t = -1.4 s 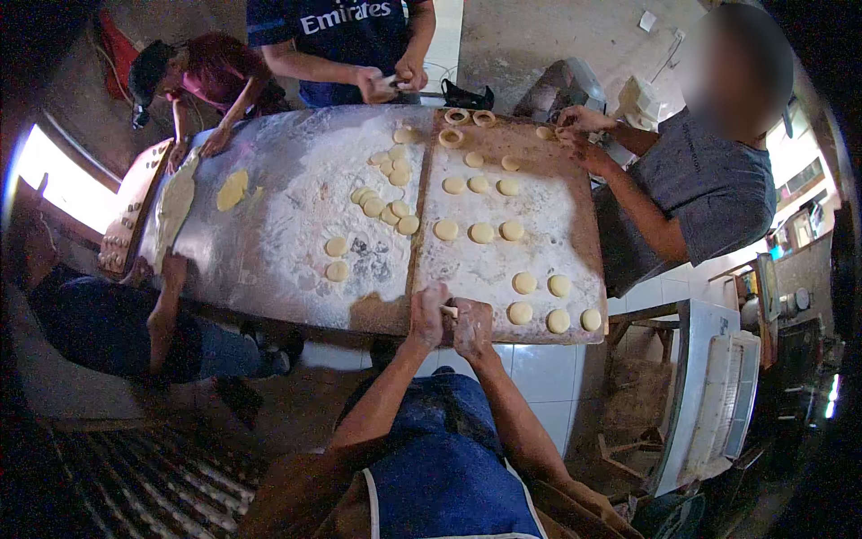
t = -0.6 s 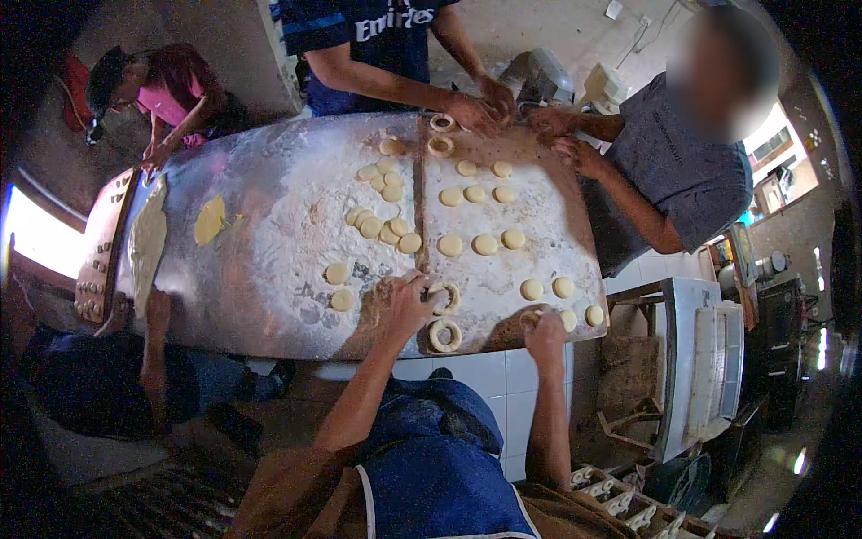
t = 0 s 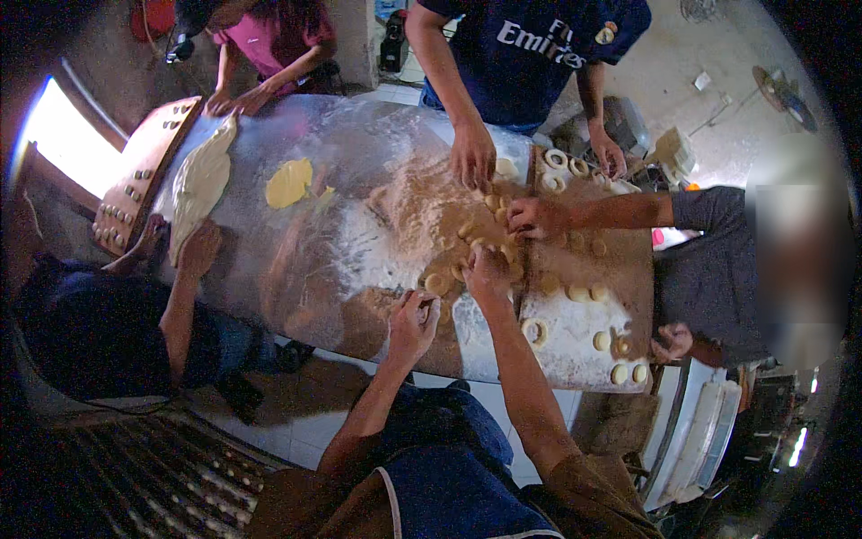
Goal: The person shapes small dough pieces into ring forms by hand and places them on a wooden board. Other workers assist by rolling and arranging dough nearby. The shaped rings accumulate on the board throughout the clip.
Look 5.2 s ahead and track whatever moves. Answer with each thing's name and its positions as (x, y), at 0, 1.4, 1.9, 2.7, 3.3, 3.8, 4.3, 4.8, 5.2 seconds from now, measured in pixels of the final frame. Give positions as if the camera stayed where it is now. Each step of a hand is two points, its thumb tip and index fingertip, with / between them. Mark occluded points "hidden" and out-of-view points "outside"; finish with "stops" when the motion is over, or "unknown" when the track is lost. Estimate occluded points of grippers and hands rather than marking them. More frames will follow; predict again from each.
small dough piece: (470, 263) (523, 343) (548, 360) (572, 366) (561, 368) stops
small dough piece: (602, 341) (602, 341) (602, 341) (602, 341) (591, 336) (463, 309) (478, 334) (513, 328) (538, 345)
left hand: (435, 304)/(433, 297) (506, 317)/(506, 327) (539, 341)/(536, 338) (552, 345)/(548, 331) (527, 358)/(522, 344) (446, 318)/(438, 310) (471, 333)/(469, 310) (487, 305)/(490, 319) (517, 311)/(523, 317)
right hand: (469, 261)/(475, 257) (535, 330)/(509, 337) (549, 347)/(537, 355) (567, 370)/(580, 358) (579, 335)/(586, 330) (465, 312)/(477, 302) (482, 331)/(486, 304) (538, 313)/(512, 328) (546, 330)/(531, 344)

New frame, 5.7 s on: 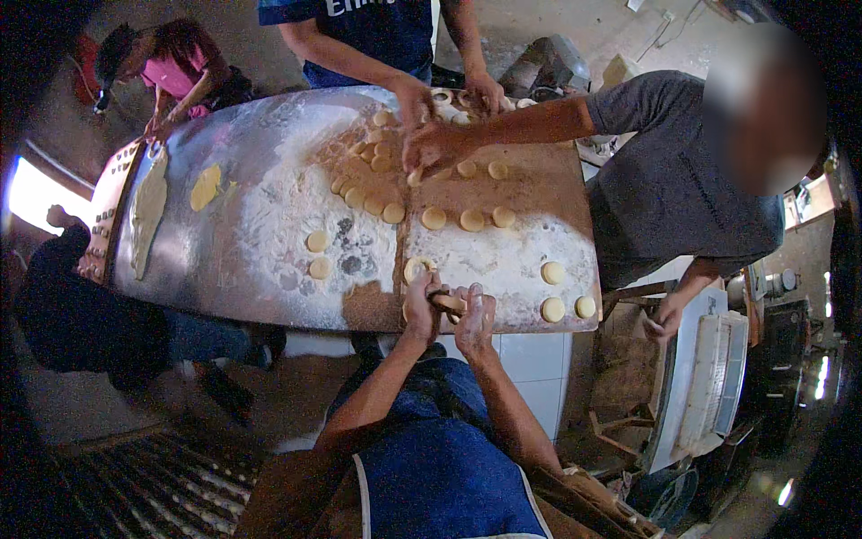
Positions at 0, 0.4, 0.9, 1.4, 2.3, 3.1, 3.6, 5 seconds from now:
small dough piece: (448, 302) (465, 304) (466, 272) stops
small dough piece: (552, 309) (552, 309) (560, 302) (481, 277) (349, 261) (419, 274) (460, 307) (505, 305)
left hand: (420, 272)/(436, 282) (443, 273)/(447, 288) (458, 260)/(451, 251) (371, 271)/(367, 267) (341, 256)/(343, 248) (394, 253)/(409, 257) (428, 276)/(445, 282) (499, 298)/(493, 283)
right hand: (461, 285)/(445, 303) (479, 286)/(460, 305) (533, 302)/(553, 284) (478, 287)/(485, 275) (359, 278)/(368, 246) (439, 256)/(426, 264) (476, 291)/(461, 313) (546, 277)/(559, 263)

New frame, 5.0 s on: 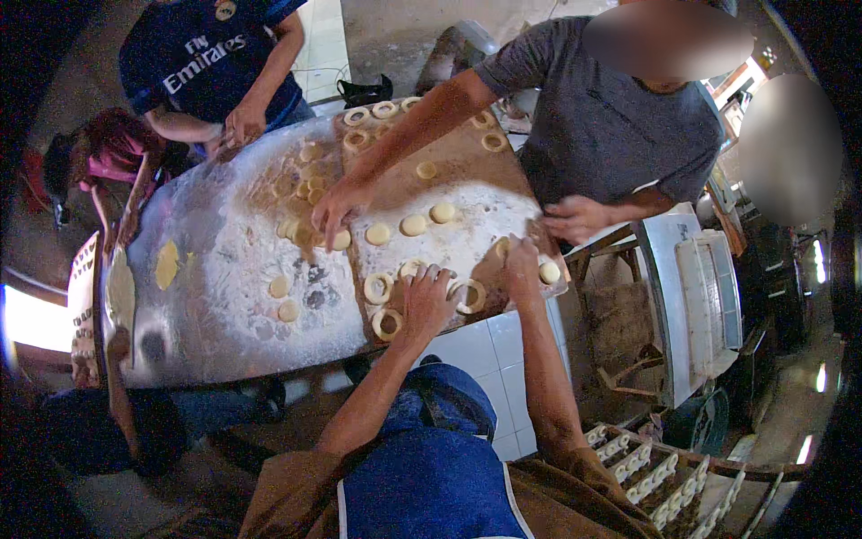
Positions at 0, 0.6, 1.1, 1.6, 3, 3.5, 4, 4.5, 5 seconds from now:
small dough piece: (506, 248) (316, 295) (307, 314) (325, 316) (449, 299) (461, 256) (451, 262) stops
small dough piece: (550, 272) (550, 272) (550, 272) (550, 272) (550, 272) (550, 272) (546, 270) (345, 287) (300, 299)
left hand: (460, 290)/(450, 278) (306, 334)/(302, 333) (305, 318)/(307, 311) (318, 329)/(313, 302) (435, 279)/(437, 291) (440, 239)/(432, 239) (448, 255)/(438, 245) (319, 319)/(316, 316) (315, 299)/(312, 289)
right hand: (501, 256)/(510, 239) (321, 305)/(320, 294) (321, 321)/(329, 295) (348, 294)/(352, 308) (455, 283)/(444, 302) (460, 265)/(469, 254) (545, 278)/(551, 263) (354, 293)/(354, 276) (327, 302)/(335, 283)

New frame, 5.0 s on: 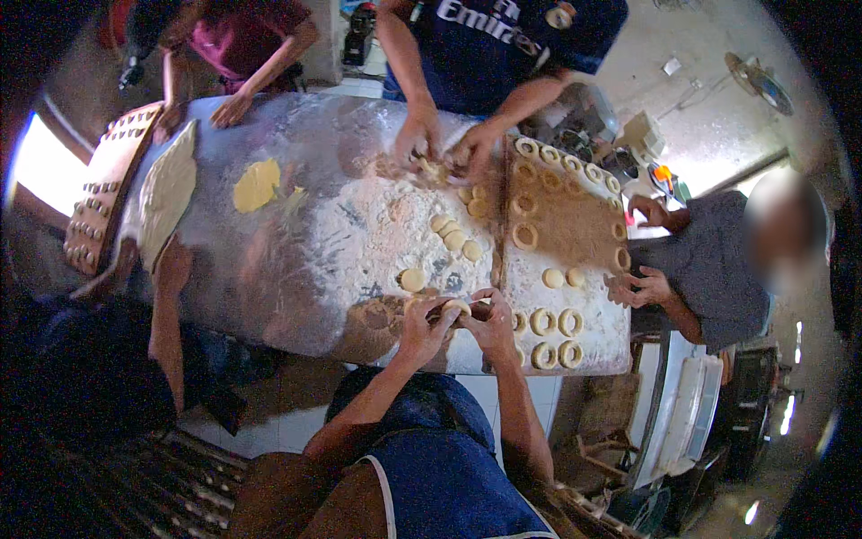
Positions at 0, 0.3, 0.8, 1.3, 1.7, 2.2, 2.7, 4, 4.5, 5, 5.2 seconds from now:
small dough piece: (455, 310) (464, 324) (491, 324) (533, 353) (562, 367) (593, 374) (593, 355) stops
small dough piece: (412, 309) (412, 309) (412, 309) (412, 309) (412, 309) (412, 309) (412, 309) (442, 319) (443, 316) (488, 331) (504, 336)
left hand: (455, 311)/(449, 298) (457, 321)/(455, 303) (474, 304)/(477, 311) (530, 327)/(520, 332) (546, 335)/(543, 345) (578, 346)/(570, 355) (580, 346)/(579, 335) (438, 320)/(439, 316) (429, 321)/(434, 305) (482, 305)/(482, 312) (501, 312)/(501, 316)
right hand: (458, 316)/(472, 301) (467, 332)/(465, 303) (503, 305)/(481, 317) (537, 340)/(516, 345) (574, 358)/(549, 364) (603, 367)/(580, 371) (586, 365)/(603, 356) (438, 325)/(455, 301) (473, 312)/(460, 314) (496, 321)/(479, 325) (514, 329)/(498, 334)

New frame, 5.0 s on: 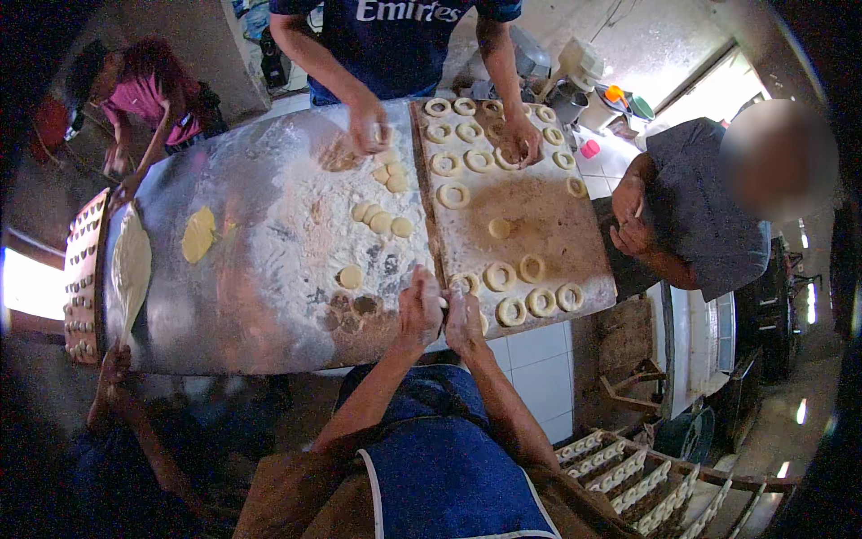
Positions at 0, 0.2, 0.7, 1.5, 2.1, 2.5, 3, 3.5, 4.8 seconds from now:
small dough piece: (442, 302) (460, 302) (508, 313) (565, 264) stops
small dough piece: (350, 276) (350, 276) (350, 276) (350, 276) (345, 279) (384, 290) (385, 304) (418, 298) (570, 304)
left hand: (422, 277)/(428, 285) (448, 279)/(451, 283) (488, 286)/(492, 285) (534, 264)/(527, 248) (354, 281)/(343, 275) (380, 292)/(371, 282) (383, 304)/(380, 286) (395, 282)/(397, 282) (558, 278)/(561, 282)
right hand: (450, 289)/(438, 298) (473, 292)/(460, 301) (527, 299)/(504, 304) (565, 294)/(579, 271) (501, 299)/(507, 282) (394, 303)/(396, 281) (386, 314)/(383, 277) (428, 277)/(409, 297) (589, 296)/(570, 306)

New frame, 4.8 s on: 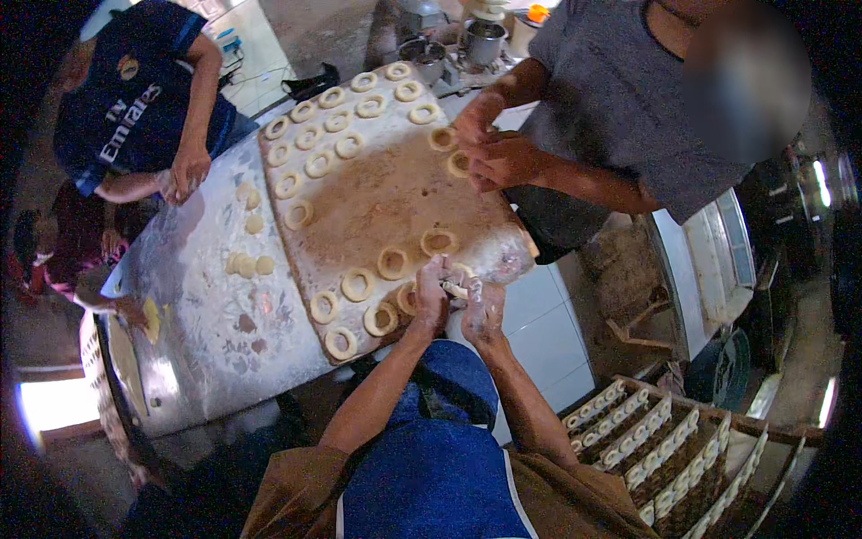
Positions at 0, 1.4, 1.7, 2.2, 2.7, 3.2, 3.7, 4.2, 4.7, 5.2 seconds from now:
small dough piece: (439, 243) (370, 307) (372, 316) (429, 291) (441, 234) stops
small dough piece: (455, 290) (508, 262) stops
small dough piece: hidden hidden hidden hidden hidden hidden (266, 299) (250, 317) (254, 328) (298, 308)
left hand: (437, 261)/(450, 263) (355, 292)/(362, 288) (361, 286)/(380, 285) (402, 255)/(416, 268) (428, 224)/(418, 220) (259, 266)/(252, 254) (257, 300)/(259, 292) (244, 322)/(245, 313) (253, 335)/(243, 319) (281, 302)/(291, 302)
right hand: (464, 280)/(456, 293) (377, 281)/(368, 290) (381, 291)/(381, 310) (433, 277)/(431, 281) (461, 264)/(462, 240) (439, 300)/(439, 277) (277, 309)/(276, 287) (258, 320)/(253, 296) (247, 303)/(255, 306) (285, 285)/(290, 306)

